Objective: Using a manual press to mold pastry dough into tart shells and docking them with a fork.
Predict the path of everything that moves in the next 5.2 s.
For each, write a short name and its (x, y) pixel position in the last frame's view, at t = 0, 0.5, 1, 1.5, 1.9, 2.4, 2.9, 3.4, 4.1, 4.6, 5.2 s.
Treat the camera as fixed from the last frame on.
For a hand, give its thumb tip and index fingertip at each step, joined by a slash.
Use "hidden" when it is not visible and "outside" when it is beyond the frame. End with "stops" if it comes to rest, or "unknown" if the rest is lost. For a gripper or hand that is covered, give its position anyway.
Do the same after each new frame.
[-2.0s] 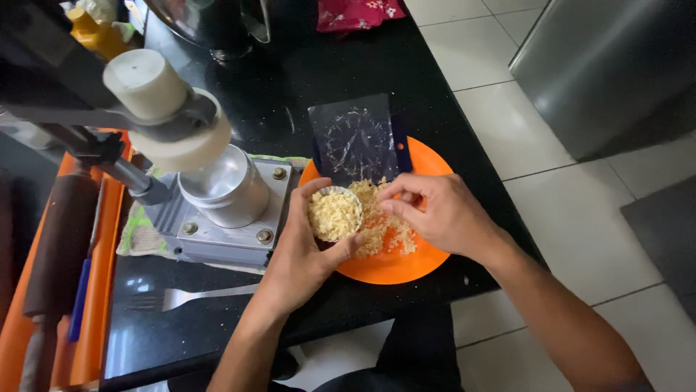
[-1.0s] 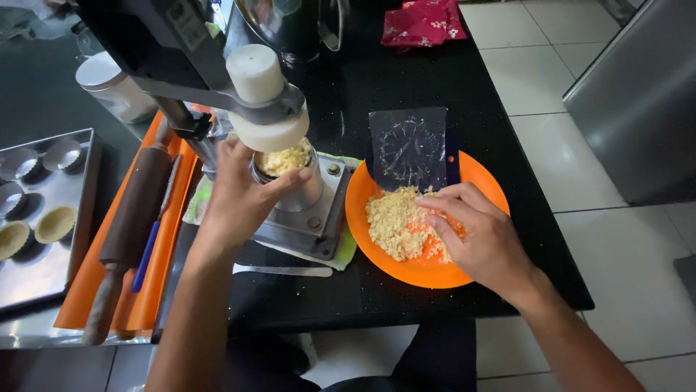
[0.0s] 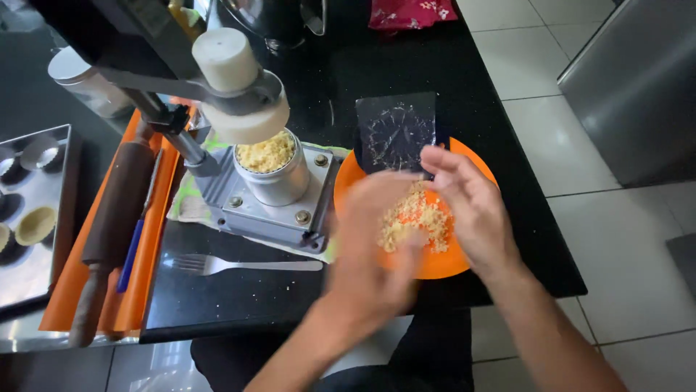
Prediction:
clear plastic sheet: (397, 133) (397, 133) (397, 133) (410, 128) (395, 157) (258, 173) (253, 162) (239, 179) (252, 178) stops
press lever with black handle: hidden hidden hidden hidden hidden hidden (371, 58) outside (312, 61) (321, 119) (292, 105)
left hand: (417, 232)/(406, 186) (416, 158)/(408, 169) (367, 156)/(367, 134) (387, 123)/(358, 86) (355, 157)/(361, 180) (197, 169)/(245, 186) (222, 172)/(249, 187) (232, 187)/(245, 202) (218, 174)/(235, 187) (245, 196)/(251, 191) (218, 173)/(223, 171)
right hand: (435, 183)/(425, 159) (468, 197)/(449, 156) (436, 166)/(426, 159) (439, 97)/(440, 97) (410, 97)/(412, 102) (265, 139)/(259, 129) outside/(344, 39) outside (284, 29)/(329, 52) (300, 89)/(331, 110) (274, 87)/(299, 117)

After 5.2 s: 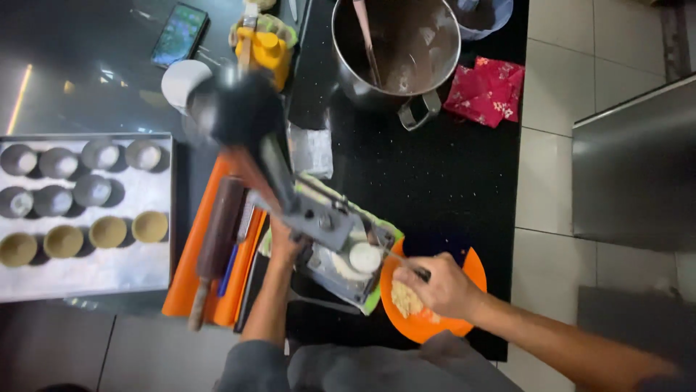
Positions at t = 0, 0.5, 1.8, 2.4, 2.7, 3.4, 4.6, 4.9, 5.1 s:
fluted tart tin with dough: (362, 274) (362, 274) (356, 275) (388, 290) (436, 310) (418, 288) (435, 301) stops
clear plastic sheet: (346, 272) (346, 272) (354, 275) (384, 289) (433, 306) (464, 299) (454, 283) stops
press lever with black handle: (394, 257) (447, 282) (506, 315) (506, 315) (506, 315) (506, 315) hidden hidden hidden
left hand: (299, 213)/(301, 208) (313, 247)/(296, 222) (326, 252)/(324, 259) (349, 285)/(352, 296) (390, 290)/(410, 297) (389, 272)/(415, 267) (433, 296)/(431, 287) stops
right hand: (396, 274)/(400, 278) (454, 313)/(466, 303) (380, 261)/(380, 262) (410, 276)/(409, 281) (464, 296)/(461, 300) (490, 301)/(491, 302) (468, 303)/(468, 293) (451, 303)/(448, 292) (446, 302)/(444, 293)

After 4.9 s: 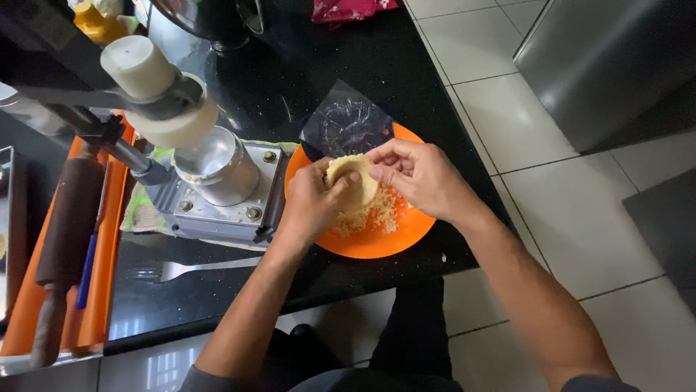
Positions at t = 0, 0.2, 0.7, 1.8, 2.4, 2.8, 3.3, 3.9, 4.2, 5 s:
fluted tart tin with dough: (352, 182) (351, 182) (351, 194) (344, 184) (351, 195) (353, 193) (341, 181) (342, 179) (344, 182) (337, 175)
left hand: (355, 175)/(352, 172) (352, 176)/(350, 168) (355, 188)/(353, 181) (351, 175)/(347, 172) (356, 189)/(351, 184) (358, 187)/(354, 181) (348, 172)/(349, 170) (345, 170)/(337, 162) (346, 173)/(339, 168) (341, 171)/(335, 159)
right hand: (373, 169)/(367, 161) (367, 171)/(363, 165) (360, 175)/(353, 170) (357, 180)/(354, 167) (359, 171)/(352, 171) (367, 159)/(363, 163) (360, 172)/(353, 166) (369, 156)/(355, 160) (366, 162)/(355, 168) (363, 157)/(349, 161)

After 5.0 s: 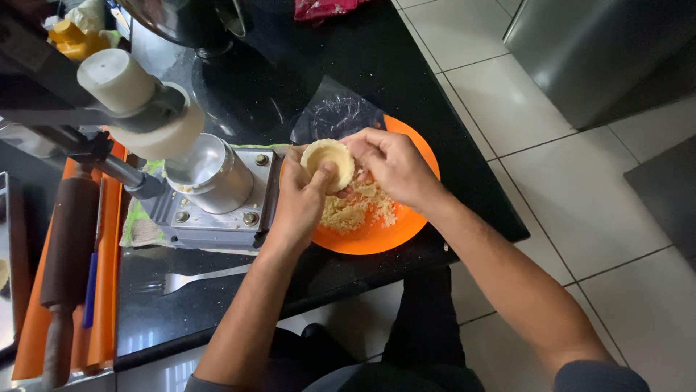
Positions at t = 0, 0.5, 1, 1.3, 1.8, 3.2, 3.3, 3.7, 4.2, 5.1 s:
fluted tart tin with dough: (327, 166) (340, 179) (313, 168) (322, 175) (316, 187) (158, 242) (154, 239) (143, 233) (147, 232) (150, 231)
left hand: (332, 161)/(325, 150) (340, 175)/(333, 162) (339, 189)/(308, 140) (341, 193)/(307, 145) (342, 206)/(293, 151) (179, 245)/(156, 221) (172, 241)/(152, 218) (153, 236)/(147, 212) (157, 233)/(151, 211) (164, 231)/(148, 210)
right hand: (352, 145)/(338, 150) (345, 147)/(351, 163) (362, 158)/(352, 152) (360, 176)/(374, 176) (367, 175)/(369, 170) (203, 137)/(192, 131) (196, 145)/(185, 140) (190, 180)/(174, 179) (188, 182)/(181, 182) (334, 187)/(335, 186)

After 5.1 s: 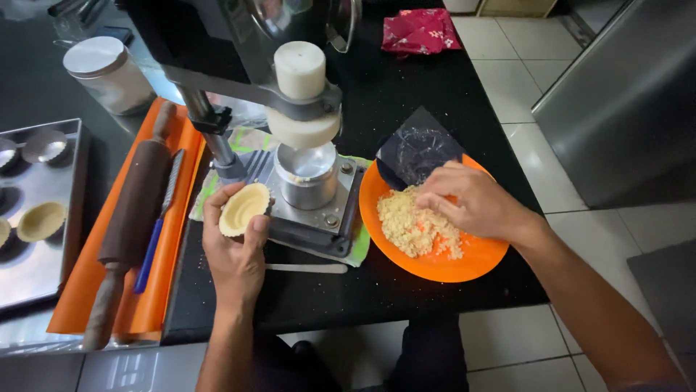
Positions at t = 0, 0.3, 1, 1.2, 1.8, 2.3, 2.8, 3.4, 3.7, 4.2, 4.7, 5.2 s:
fluted tart tin with dough: (245, 209) (246, 211) (248, 212) (239, 212) (216, 217) (215, 233) (223, 223) (328, 242) (308, 158) stops
left hand: (265, 213)/(241, 188) (266, 213)/(243, 189) (271, 217)/(242, 190) (265, 217)/(235, 191) (218, 223)/(244, 187) (220, 245)/(252, 195) (218, 231)/(254, 192) (351, 256)/(321, 207) (329, 169)/(297, 122) (248, 175)/(245, 165) (262, 187)/(259, 184) (275, 222)/(279, 212)
right hand: (423, 205)/(422, 204) (434, 218)/(425, 206) (341, 152)/(328, 144) (336, 169)/(325, 160) (296, 190)/(297, 172) (272, 191)/(274, 176) (273, 185)/(276, 178) (431, 208)/(434, 204) (456, 216)/(463, 211) (457, 222)/(458, 205) (452, 220)/(455, 210) (454, 220)/(455, 211)

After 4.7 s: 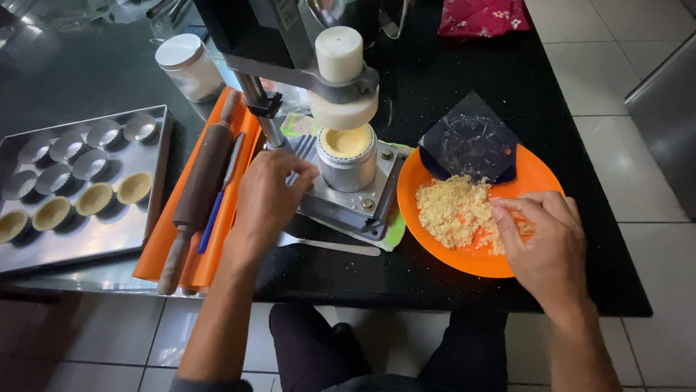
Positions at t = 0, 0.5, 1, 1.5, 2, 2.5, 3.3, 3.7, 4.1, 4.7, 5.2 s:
left hand: (311, 174)/(309, 171) (321, 205)/(325, 196) (346, 213)/(351, 202) (411, 219)/(411, 212) (364, 210)/(363, 197) (350, 217)/(359, 204) (431, 238)/(447, 228) (293, 176)/(304, 163) (289, 169)/(292, 165) (459, 228)/(470, 208) (422, 226)/(419, 195)
right hand: (497, 212)/(501, 202) (498, 212)/(500, 203) (494, 216)/(498, 205) (476, 211)/(474, 206) (420, 202)/(414, 186) (379, 204)/(376, 199) (481, 236)/(480, 228) (483, 228)/(480, 215) (489, 223)/(486, 211) (508, 201)/(493, 192) (406, 91)/(396, 88)

